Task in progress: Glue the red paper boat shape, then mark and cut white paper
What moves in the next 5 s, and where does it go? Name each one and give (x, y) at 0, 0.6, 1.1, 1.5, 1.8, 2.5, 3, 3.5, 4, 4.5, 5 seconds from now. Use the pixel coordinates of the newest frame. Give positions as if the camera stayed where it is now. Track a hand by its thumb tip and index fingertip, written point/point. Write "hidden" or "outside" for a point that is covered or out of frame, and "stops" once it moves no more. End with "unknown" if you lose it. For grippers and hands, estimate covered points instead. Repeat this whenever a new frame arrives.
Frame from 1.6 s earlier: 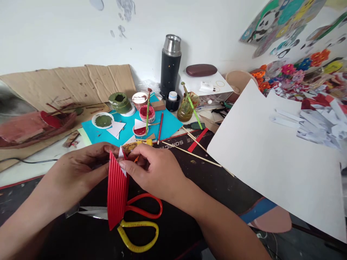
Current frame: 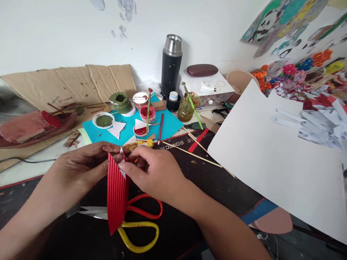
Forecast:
red ribbed paper boat with white interior: (118, 191) (118, 195) (116, 197) (107, 200) (95, 205) (90, 174) (104, 165) (122, 166) (126, 173) (115, 172) (115, 172)
left hand: (127, 158)/(124, 158) (123, 155)/(121, 160) (123, 157)/(120, 159) (107, 151)/(106, 157) (97, 148)/(97, 157) (72, 131)/(73, 138) (80, 135)/(81, 141) (59, 127)/(81, 127) (83, 168)/(115, 138) (109, 164)/(120, 140) (122, 179)/(123, 129)
right hand: (116, 166)/(126, 164) (116, 168)/(125, 167) (114, 170)/(124, 170) (122, 157)/(129, 161) (122, 162)/(122, 167) (119, 160)/(120, 160) (92, 194)/(110, 145) (112, 168)/(112, 155) (115, 159)/(109, 170) (111, 162)/(110, 170) (121, 159)/(123, 159)

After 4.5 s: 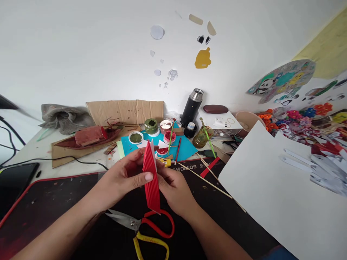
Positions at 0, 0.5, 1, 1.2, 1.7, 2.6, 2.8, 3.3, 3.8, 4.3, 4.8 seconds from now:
red ribbed paper boat with white interior: (152, 179) (150, 179) (150, 183) (150, 185) (147, 194) (146, 186) (144, 185) (144, 188) (144, 191) (144, 191) (143, 187)
left hand: (155, 171)/(157, 156) (156, 186)/(158, 148) (158, 190)/(161, 152) (152, 173)/(161, 157) (152, 179)/(164, 171) (158, 170)/(159, 169) (158, 171)/(160, 172) (157, 170)/(158, 175) stops
right hand: (151, 171)/(144, 178) (157, 170)/(155, 171) (154, 175)/(155, 180) (159, 173)/(157, 176) (159, 176)/(155, 178) (156, 172)/(155, 171) (156, 173)/(154, 172) stops

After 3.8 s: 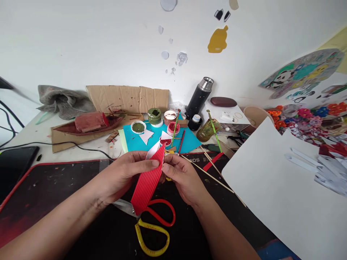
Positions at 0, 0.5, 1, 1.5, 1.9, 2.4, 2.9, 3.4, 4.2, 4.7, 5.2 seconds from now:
red ribbed paper boat with white interior: (148, 181) (148, 181) (147, 177) (146, 177) (145, 179) (145, 173) (145, 172) (145, 174) stops
right hand: (161, 165)/(160, 167) (160, 165)/(160, 166) (160, 163)/(159, 165) (160, 163)/(159, 164) (160, 162)/(159, 164) (161, 160)/(158, 158) (159, 162)/(157, 160) stops

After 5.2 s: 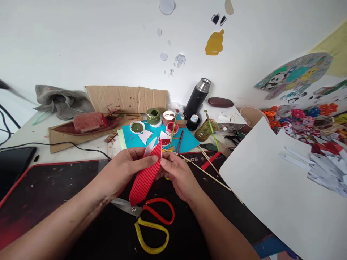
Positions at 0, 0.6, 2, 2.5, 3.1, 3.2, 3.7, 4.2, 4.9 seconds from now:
left hand: (163, 158)/(161, 157) (164, 157)/(158, 157) (165, 162)/(162, 157) (167, 166)/(162, 163) (167, 164)/(160, 162) (167, 165)/(159, 163) (167, 162)/(160, 161) (167, 161)/(162, 164) (157, 150)/(152, 152)

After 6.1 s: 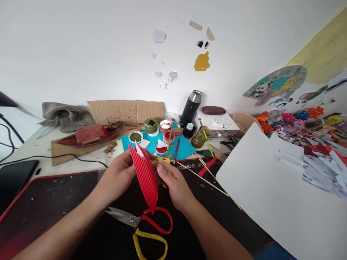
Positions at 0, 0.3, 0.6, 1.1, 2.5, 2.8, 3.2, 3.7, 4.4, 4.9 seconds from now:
red ribbed paper boat with white interior: (145, 176) (136, 178) (147, 177) (151, 176) (153, 177) (153, 177) (153, 176) (155, 172) (150, 169) (145, 175)
left hand: (154, 162)/(151, 158) (151, 156)/(147, 150) (154, 161)/(153, 156) (155, 160)/(152, 152) (155, 165)/(151, 156) (155, 167)/(152, 155) (155, 166)/(152, 155) (157, 166)/(154, 155) (152, 163)/(146, 156) (142, 166)/(137, 157)
right hand: (157, 163)/(150, 171) (155, 168)/(150, 165) (147, 175)/(146, 168) (154, 167)/(151, 168) (155, 168)/(153, 167) (154, 168)/(151, 165) (154, 167)/(151, 164) (157, 165)/(154, 165) (155, 167)/(152, 163) (152, 172)/(148, 169)

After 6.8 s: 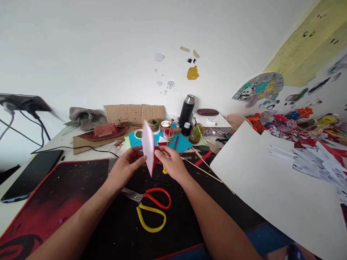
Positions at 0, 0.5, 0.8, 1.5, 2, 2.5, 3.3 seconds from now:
red ribbed paper boat with white interior: (149, 148) (138, 142) (132, 140) (128, 140) (128, 143) (131, 146) (136, 148)
left hand: (149, 156)/(146, 149) (143, 150)/(139, 145) (139, 148)/(134, 143) (137, 148)/(133, 144) (133, 147)/(134, 145) (131, 146)/(129, 144) (135, 148)/(132, 147)
right hand: (153, 151)/(152, 150) (147, 158)/(149, 154) (147, 157)/(148, 157) (150, 155)/(148, 159) (155, 150)/(155, 157) (158, 148)/(160, 155) (163, 143)/(164, 152)

